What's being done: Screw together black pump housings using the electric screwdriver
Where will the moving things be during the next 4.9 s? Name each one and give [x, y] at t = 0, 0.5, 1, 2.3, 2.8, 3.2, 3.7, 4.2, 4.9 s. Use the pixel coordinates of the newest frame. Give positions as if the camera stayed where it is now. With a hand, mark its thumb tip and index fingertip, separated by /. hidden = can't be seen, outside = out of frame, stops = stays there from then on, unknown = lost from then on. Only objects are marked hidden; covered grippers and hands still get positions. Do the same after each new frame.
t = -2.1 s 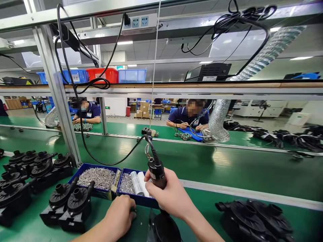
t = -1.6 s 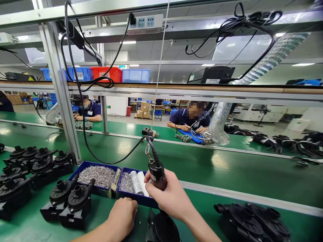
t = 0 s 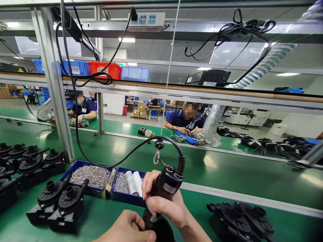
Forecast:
black electric screwdriver: [164, 190] [161, 189] [159, 193] [157, 178] [158, 180] [175, 181] [171, 189] [166, 195] [166, 197]
black pump housing: [160, 230] [160, 231] [159, 235] [161, 235] [161, 235] [160, 237] [161, 238] [163, 239] [164, 241]
left hand: [156, 238]/[141, 229] [158, 236]/[141, 226] [158, 238]/[143, 229] [128, 222]/[134, 221] [129, 230]/[136, 221] outside/[143, 241] outside outside outside
right hand: [149, 202]/[148, 193] [146, 199]/[147, 190] [146, 208]/[148, 200] [144, 180]/[145, 178] [143, 180]/[145, 179] [158, 177]/[158, 176] [160, 197]/[157, 189] [158, 215]/[154, 208] [156, 221]/[156, 217]

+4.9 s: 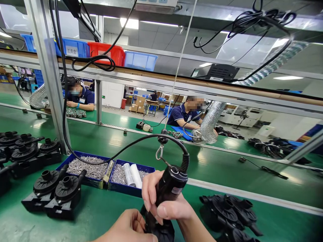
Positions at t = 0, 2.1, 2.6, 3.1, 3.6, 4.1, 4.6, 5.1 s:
black electric screwdriver: [168, 190] [154, 172] [164, 176] [174, 180] [171, 182] [163, 185] [161, 182] [156, 182]
black pump housing: [160, 229] hidden hidden [153, 219] [152, 224] stops
right hand: [158, 214]/[156, 209] [138, 182]/[148, 176] unknown

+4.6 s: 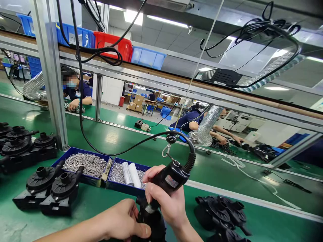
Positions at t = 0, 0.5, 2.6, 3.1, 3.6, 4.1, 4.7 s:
black electric screwdriver: [166, 185] [160, 184] hidden [234, 200] [211, 182] [193, 178] [193, 180]
black pump housing: [62, 193] [62, 193] [62, 193] [92, 201] [118, 208] [140, 214] [140, 214]
right hand: [148, 182]/[150, 179] [143, 191]/[146, 188] unknown

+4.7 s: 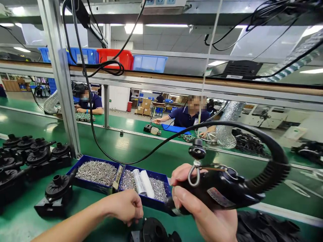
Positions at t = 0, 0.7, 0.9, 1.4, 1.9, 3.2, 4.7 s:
black electric screwdriver: [212, 193] [171, 182] [165, 183] [161, 184] [160, 185] [161, 185] [177, 186]
black pump housing: [154, 233] [146, 230] [147, 227] [147, 229] [143, 227] [132, 224] [135, 225]
left hand: [136, 218]/[138, 220] [143, 240]/[142, 226] outside/[142, 229] outside/[143, 226] outside/[140, 226] [127, 184]/[129, 185] [141, 232]/[138, 228]
right hand: [177, 180]/[180, 181] [158, 177]/[160, 175] [151, 179]/[153, 177] [147, 181]/[149, 180] [146, 190]/[148, 189] [144, 184]/[147, 181] [159, 181]/[161, 178]

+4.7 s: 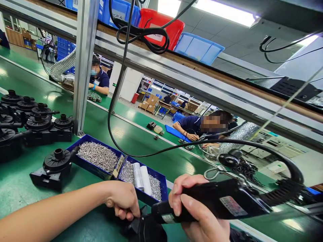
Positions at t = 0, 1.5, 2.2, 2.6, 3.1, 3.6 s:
black electric screwdriver: [208, 203] [185, 204] [179, 195] [183, 192] [170, 193] [205, 204]
black pump housing: [147, 230] [154, 238] outside outside outside [158, 236]
left hand: [137, 225]/[134, 220] outside/[138, 223] [126, 180]/[127, 178] [127, 176]/[129, 179] [133, 176]/[134, 182] [138, 234]/[140, 233]
right hand: [183, 190]/[185, 186] [168, 208]/[163, 200] [157, 186]/[157, 185] [163, 180]/[162, 181] [152, 185]/[154, 185] [179, 188]/[183, 187]

